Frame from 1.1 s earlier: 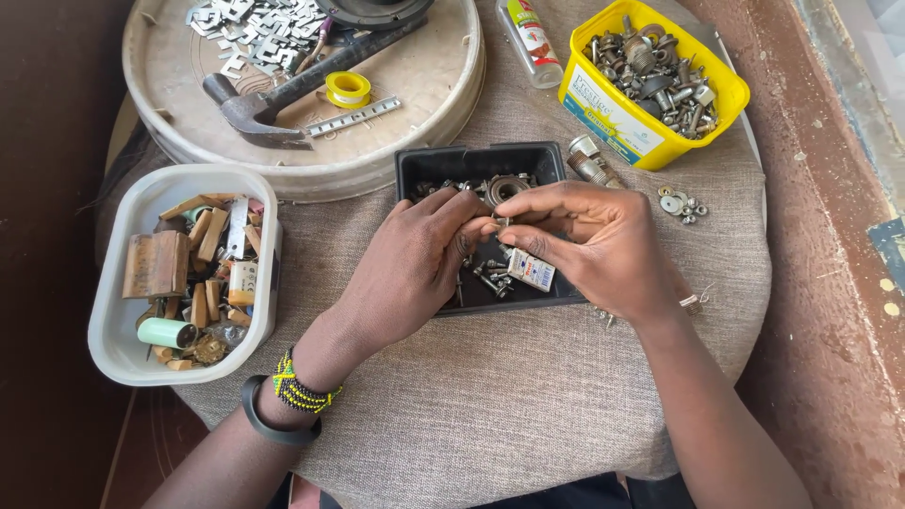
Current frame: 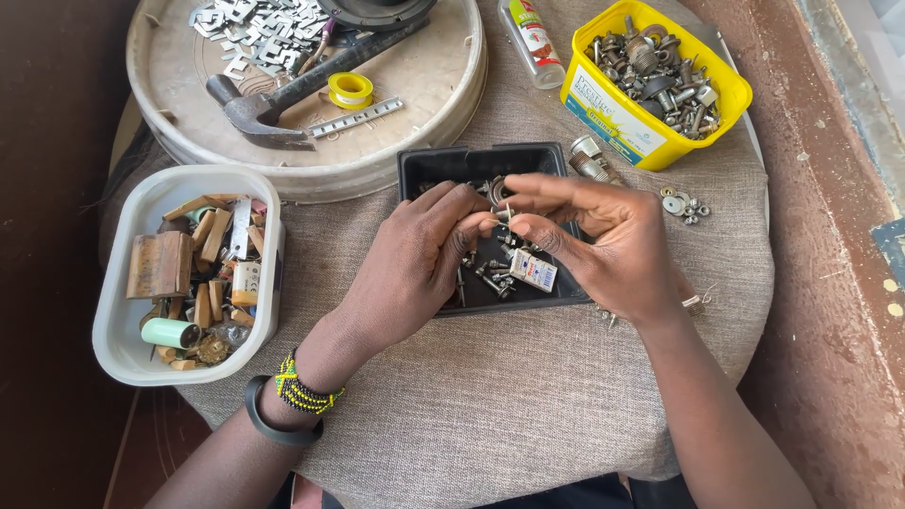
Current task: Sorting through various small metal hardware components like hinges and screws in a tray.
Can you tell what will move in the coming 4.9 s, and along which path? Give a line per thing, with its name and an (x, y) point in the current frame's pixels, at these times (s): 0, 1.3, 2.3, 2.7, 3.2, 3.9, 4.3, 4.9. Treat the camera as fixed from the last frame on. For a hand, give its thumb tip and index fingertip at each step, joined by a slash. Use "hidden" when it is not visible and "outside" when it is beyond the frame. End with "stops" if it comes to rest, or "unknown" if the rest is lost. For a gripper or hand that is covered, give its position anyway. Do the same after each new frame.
small steel bolt: (501, 215) (502, 219) (502, 224) (503, 220) (503, 221) (507, 222) (512, 225) (487, 232)
round metal washer: (508, 213) (510, 218) (511, 223) (512, 219) (514, 220) (681, 180) (673, 202) (673, 202)
left hand: (485, 219)/(481, 233) (485, 225)/(488, 233) (487, 227)/(493, 231) (484, 227)/(488, 234) (485, 225)/(490, 234) (495, 231)/(492, 235) (504, 237)/(498, 233) (488, 234)/(470, 234)
right hand: (512, 227)/(508, 183) (508, 235)/(502, 192) (505, 236)/(505, 204) (508, 234)/(507, 203) (507, 239)/(504, 205) (668, 193)/(684, 168) (676, 201)/(689, 162) (493, 242)/(489, 219)

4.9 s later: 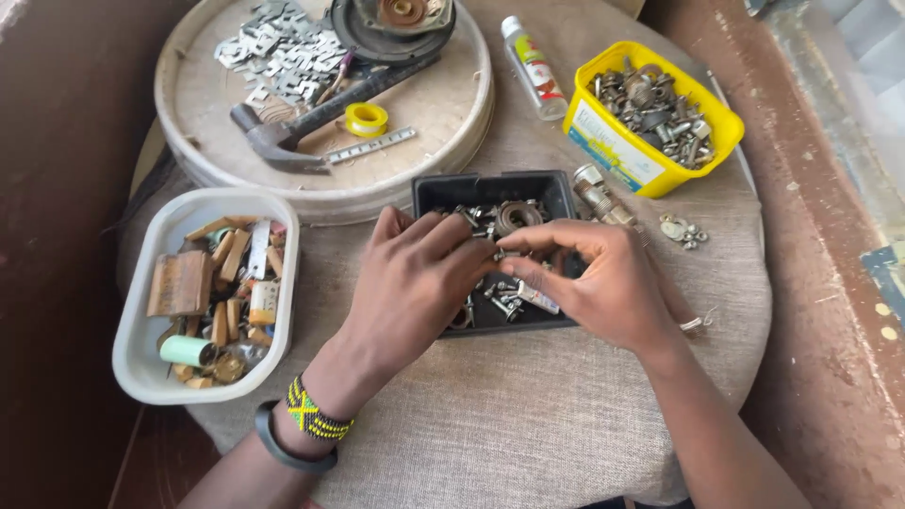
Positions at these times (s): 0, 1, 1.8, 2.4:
small steel bolt: (501, 256) (519, 254) stops
left hand: (502, 258)/(485, 258) (507, 255)/(493, 256) (515, 260)/(500, 255) (510, 266)/(510, 245)
right hand: (507, 265)/(503, 243) (513, 265)/(509, 239) (524, 271)/(518, 241) (523, 272)/(528, 250)

